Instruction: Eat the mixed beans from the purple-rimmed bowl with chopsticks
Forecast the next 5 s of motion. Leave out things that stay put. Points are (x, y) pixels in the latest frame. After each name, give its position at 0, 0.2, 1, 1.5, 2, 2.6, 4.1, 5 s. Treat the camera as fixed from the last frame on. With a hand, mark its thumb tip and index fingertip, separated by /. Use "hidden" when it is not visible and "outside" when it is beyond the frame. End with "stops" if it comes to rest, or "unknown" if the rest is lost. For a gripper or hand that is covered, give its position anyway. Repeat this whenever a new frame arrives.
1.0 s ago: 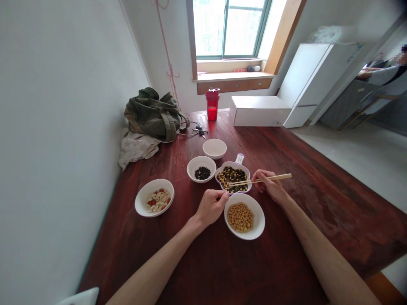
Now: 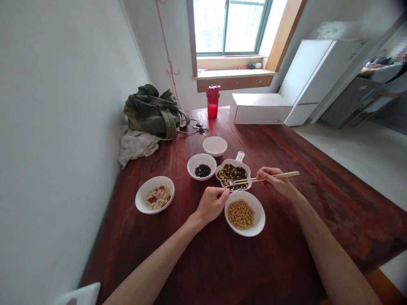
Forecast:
pair of wooden chopsticks: (266, 178) (264, 179) (265, 179) (266, 179) (266, 179) (271, 178) (260, 190) (259, 189)
right hand: (258, 174)/(259, 181) (257, 173)/(258, 181) (257, 174)/(258, 181) (257, 176)/(259, 182) (258, 175)/(257, 182) (269, 171)/(266, 180) (255, 181)/(257, 196) (254, 178)/(256, 193)

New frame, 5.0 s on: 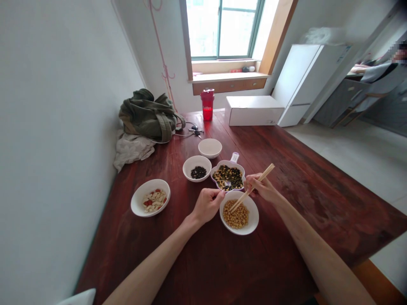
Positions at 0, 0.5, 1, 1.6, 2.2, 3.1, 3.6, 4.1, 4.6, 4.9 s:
pair of wooden chopsticks: (252, 187) (254, 184) (254, 182) (255, 172) (254, 172) (241, 169) (255, 174) (254, 175) (258, 170) (255, 172)
left hand: (226, 191)/(217, 204) (223, 188)/(215, 201) (230, 193)/(229, 196) (217, 181)/(217, 188) (213, 179)/(212, 190) (219, 188)/(219, 180) (218, 186)/(219, 182) (217, 185)/(218, 182) (218, 184)/(219, 184) (215, 182)/(217, 183)
right hand: (248, 177)/(250, 192) (252, 174)/(252, 189) (249, 176)/(244, 188) (254, 171)/(249, 173) (249, 172)/(245, 175) (237, 166)/(236, 172) (252, 172)/(248, 176) (251, 172)/(250, 171) (253, 168)/(252, 167) (250, 172)/(249, 169)

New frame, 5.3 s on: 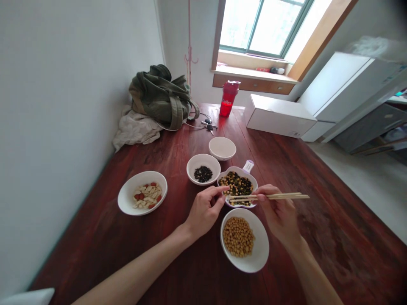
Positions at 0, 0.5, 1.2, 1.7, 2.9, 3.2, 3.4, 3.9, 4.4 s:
pair of wooden chopsticks: (268, 197) (271, 184) (271, 191) (270, 191) (278, 189) (283, 193) (281, 193) (274, 188) (271, 190)
left hand: (225, 196)/(230, 189) (226, 197)/(229, 192) (220, 191)/(219, 203) (233, 217)/(217, 223) stops
right hand: (257, 194)/(254, 195) (262, 183)/(258, 184) (260, 188)/(257, 189) (258, 188)/(257, 189) (269, 185)/(266, 188) (283, 188)/(280, 193) (279, 189)/(276, 194) (266, 186)/(264, 187) (262, 187)/(260, 188)

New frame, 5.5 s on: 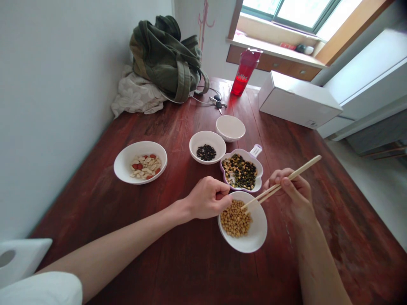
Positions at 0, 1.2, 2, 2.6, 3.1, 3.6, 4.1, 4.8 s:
pair of wooden chopsticks: (282, 183) (274, 177) (275, 177) (289, 176) (285, 177) (275, 176) stops
right hand: (283, 178)/(278, 184) (263, 173)/(260, 174) (264, 175)/(262, 175) (290, 171)/(285, 174) (286, 172)/(281, 174) (266, 173)/(263, 173) stops

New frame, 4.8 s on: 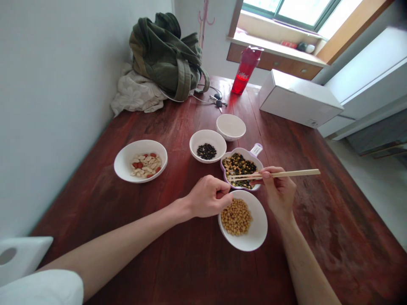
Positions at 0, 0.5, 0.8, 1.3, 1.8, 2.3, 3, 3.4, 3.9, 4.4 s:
pair of wooden chopsticks: (275, 175) (275, 176) (275, 176) (275, 176) (280, 175) (275, 176) (274, 177) (287, 175) (281, 174) (273, 176)
right hand: (264, 173)/(261, 172) (264, 173)/(260, 173) (265, 173)/(261, 173) (263, 174)/(260, 174) (272, 171)/(268, 172) (263, 174)/(261, 174) (263, 175)/(259, 176) (285, 171)/(280, 174) (279, 170)/(274, 172) (261, 174)/(258, 173)

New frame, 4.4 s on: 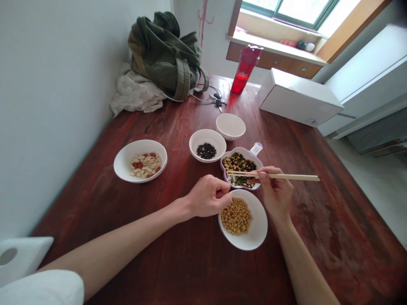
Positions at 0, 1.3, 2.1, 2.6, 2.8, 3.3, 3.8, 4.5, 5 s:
pair of wooden chopsticks: (273, 175) (285, 173) (277, 176) (280, 175) (288, 174) (285, 171) (279, 173) stops
right hand: (261, 173)/(258, 173) (279, 168)/(275, 170) (265, 171)/(263, 173) (271, 170)/(267, 172) (290, 170)/(284, 174) (279, 167)/(276, 169) (269, 169)/(266, 171) stops

